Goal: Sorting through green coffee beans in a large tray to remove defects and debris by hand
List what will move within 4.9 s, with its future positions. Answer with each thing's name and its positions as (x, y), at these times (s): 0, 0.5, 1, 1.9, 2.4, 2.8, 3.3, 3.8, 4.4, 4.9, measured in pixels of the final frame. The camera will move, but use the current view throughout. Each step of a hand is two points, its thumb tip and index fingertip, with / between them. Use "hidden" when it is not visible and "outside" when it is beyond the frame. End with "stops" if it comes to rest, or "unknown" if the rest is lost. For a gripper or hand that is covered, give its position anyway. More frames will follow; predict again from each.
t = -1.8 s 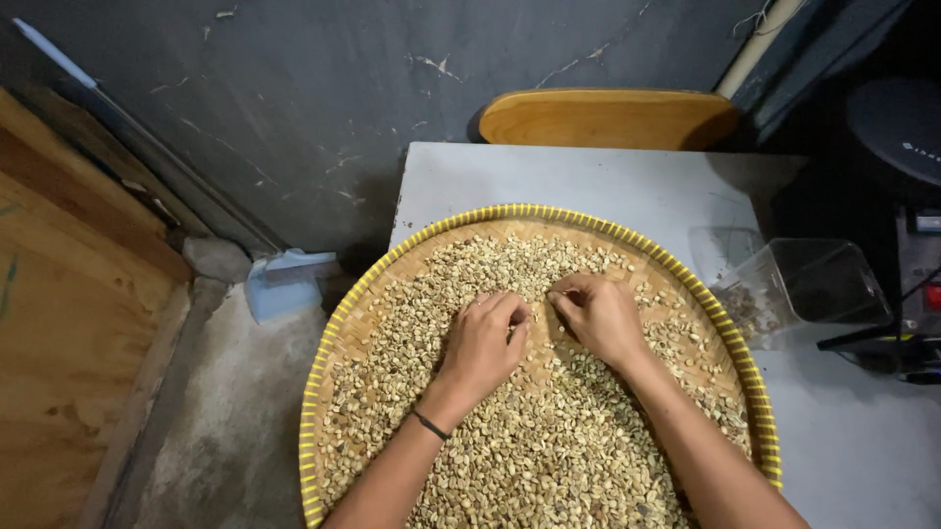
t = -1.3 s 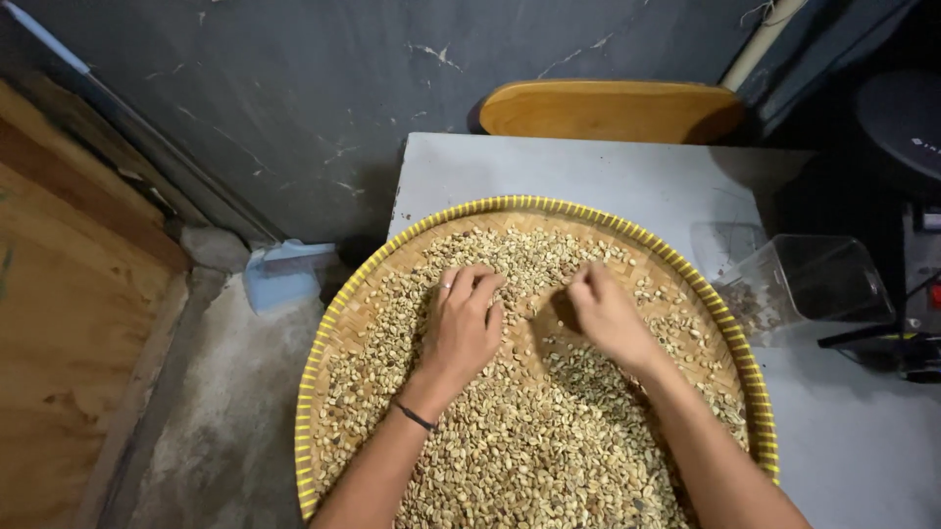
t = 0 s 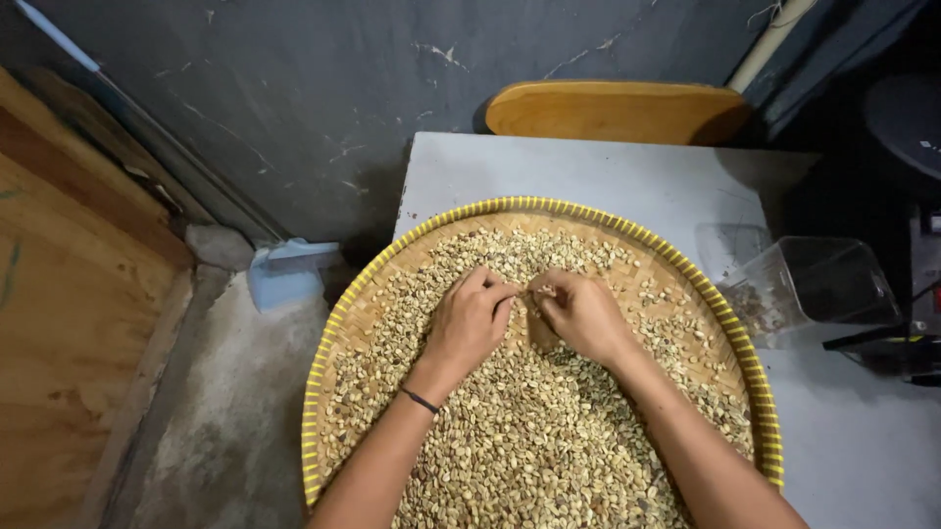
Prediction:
left hand: (506, 305)/(514, 298) (493, 291)/(507, 276) (500, 293)/(505, 291) (471, 332)/(485, 327) (478, 352)/(480, 350) (483, 333)/(477, 337) (460, 285)/(464, 282) (466, 337)/(468, 333) (466, 315)/(467, 320) (456, 314)/(460, 303)
right hand: (538, 310)/(524, 295) (524, 319)/(519, 312) (565, 300)/(577, 300) (502, 377)/(502, 372) (549, 317)/(546, 326) (546, 302)/(528, 302) (493, 299)/(489, 293) (513, 305)/(519, 309) (484, 355)/(478, 352) (485, 364)/(484, 352)

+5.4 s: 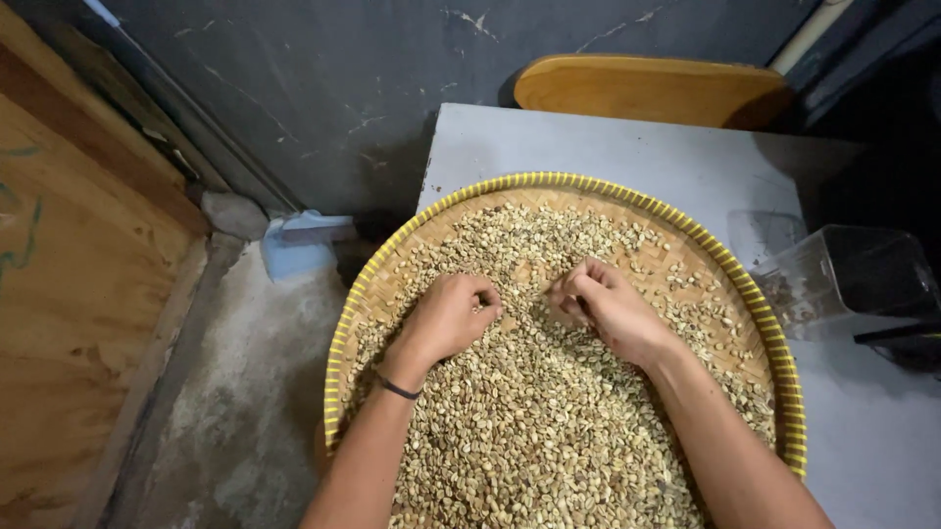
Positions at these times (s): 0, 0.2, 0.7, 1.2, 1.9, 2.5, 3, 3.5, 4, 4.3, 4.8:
left hand: (491, 320)/(494, 323) (488, 323)/(494, 323) (493, 316)/(493, 322) (476, 264)/(480, 267) (486, 296)/(492, 294) (489, 304)/(493, 307) (480, 288)/(482, 294) (484, 308)/(490, 304) (494, 302)/(493, 305) (483, 268)/(481, 278) (490, 280)/(498, 275)
right hand: (566, 292)/(573, 291) (572, 285)/(567, 276) (516, 289)/(495, 283) (551, 308)/(534, 300) (601, 315)/(591, 306) (536, 326)/(522, 318) (507, 333)/(501, 324) (540, 314)/(540, 312) (584, 296)/(563, 300) (527, 331)/(515, 332) (529, 343)/(523, 344)

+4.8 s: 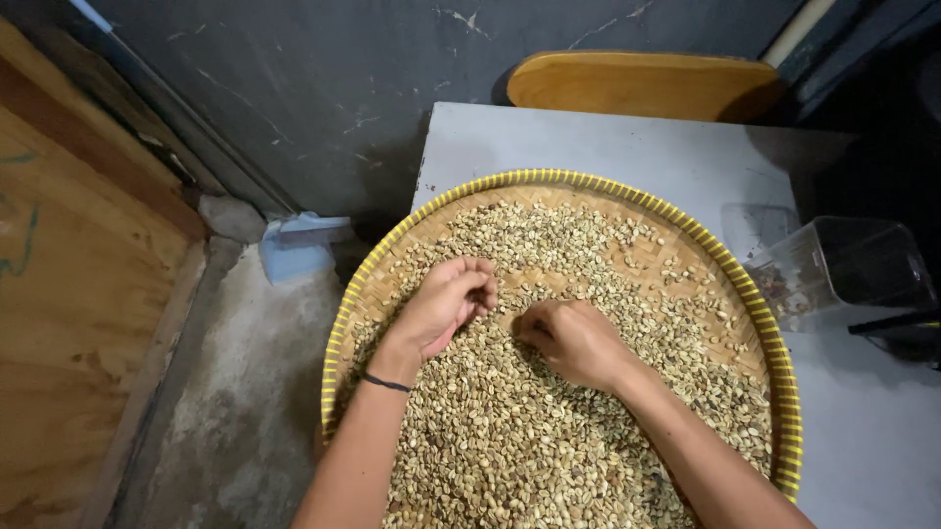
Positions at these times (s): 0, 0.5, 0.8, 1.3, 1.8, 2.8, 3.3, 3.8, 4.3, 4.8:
left hand: (484, 277)/(492, 272) (504, 338)/(510, 335) (504, 326)/(505, 331) (483, 276)/(489, 270) (485, 293)/(495, 291) (489, 298)/(497, 295) (472, 302)/(485, 296) (488, 304)/(489, 303) (483, 311)/(485, 306) (489, 300)/(492, 303)
right hand: (523, 339)/(518, 340) (579, 295)/(566, 290) (543, 341)/(530, 342) (549, 334)/(531, 327) (526, 346)/(523, 340) (553, 312)/(538, 314) (545, 321)/(540, 313) (547, 318)/(539, 315) (525, 298)/(519, 290) (574, 306)/(567, 297)

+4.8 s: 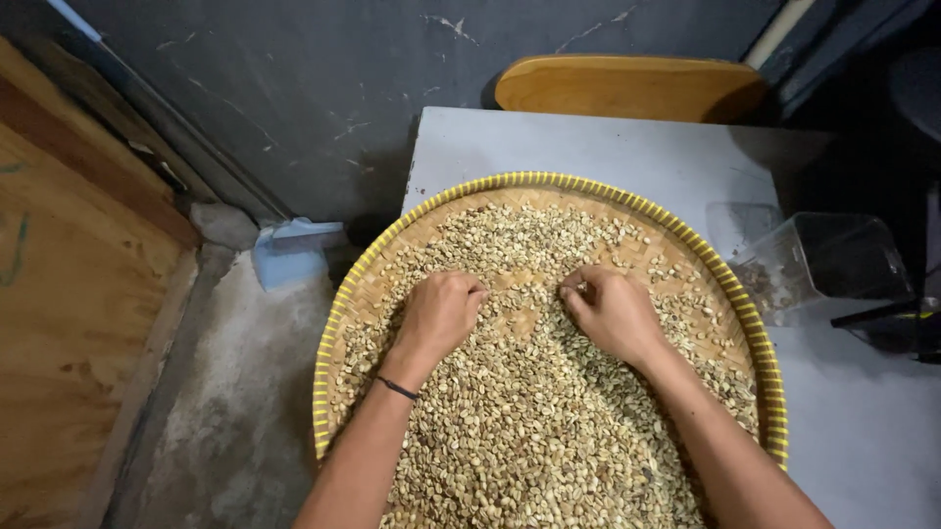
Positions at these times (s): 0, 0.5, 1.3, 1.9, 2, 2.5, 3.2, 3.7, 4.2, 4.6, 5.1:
handful of dark defective beans: hidden hidden hidden (557, 328) (553, 331) (603, 324) hidden hidden hidden hidden hidden
left hand: (479, 302)/(482, 305) (484, 306)/(474, 311) (491, 309)/(479, 308) (530, 265)/(543, 278) (558, 275)/(559, 276) (548, 291)/(533, 254) (561, 341)/(538, 281) (555, 323)/(532, 266) (521, 297)/(497, 247) (541, 277)/(515, 226) (639, 374)/(628, 321)
right hand: (562, 306)/(555, 297) (564, 301)/(559, 297) (570, 297)/(563, 297) (575, 262)/(527, 297) (581, 269)/(535, 299) (584, 293)/(575, 315) (822, 273)/(816, 263) (828, 247)/(822, 214) (565, 304)/(576, 258) (597, 281)/(600, 254) (637, 258)/(626, 242)

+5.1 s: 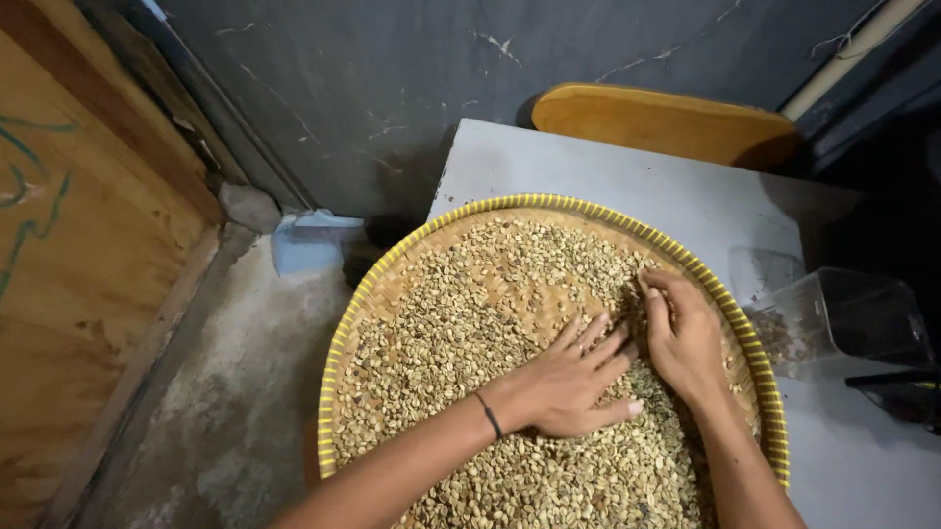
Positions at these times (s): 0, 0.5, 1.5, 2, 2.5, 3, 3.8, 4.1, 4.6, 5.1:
left hand: (643, 405)/(636, 352) (465, 306)/(479, 298) (509, 325)/(513, 323) (512, 325)/(509, 329) (481, 281)/(486, 291) (465, 280)/(484, 283) (493, 306)/(496, 310) (492, 293)/(492, 303) (477, 265)/(483, 270) (447, 256)/(453, 248)
right hand: (653, 291)/(643, 274) (593, 325)/(597, 286) (535, 317)/(532, 311) (564, 300)/(564, 288) (533, 329)/(520, 322) (513, 321)/(508, 314) (540, 285)/(542, 287) (548, 253)/(522, 255) (513, 234)/(508, 229) (510, 262)/(514, 264)

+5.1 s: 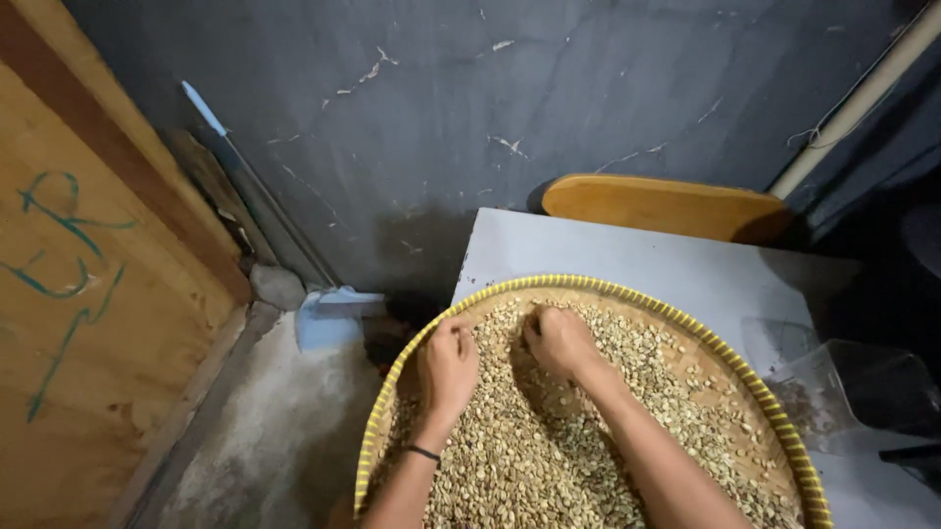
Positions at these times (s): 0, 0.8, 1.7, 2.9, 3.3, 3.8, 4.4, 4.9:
left hand: (469, 337)/(474, 329) (480, 335)/(477, 340) (475, 343)/(483, 344) (472, 335)/(486, 355) (490, 373)/(496, 373) (495, 365)/(498, 365) (482, 338)/(485, 347) (488, 366)/(494, 368)
right hand: (527, 339)/(531, 341) (525, 354)/(518, 349) (526, 355)/(525, 363) (531, 372)/(533, 371) (531, 370)/(526, 358) (524, 373)/(522, 368) (531, 346)/(521, 347) (522, 368)/(522, 364)

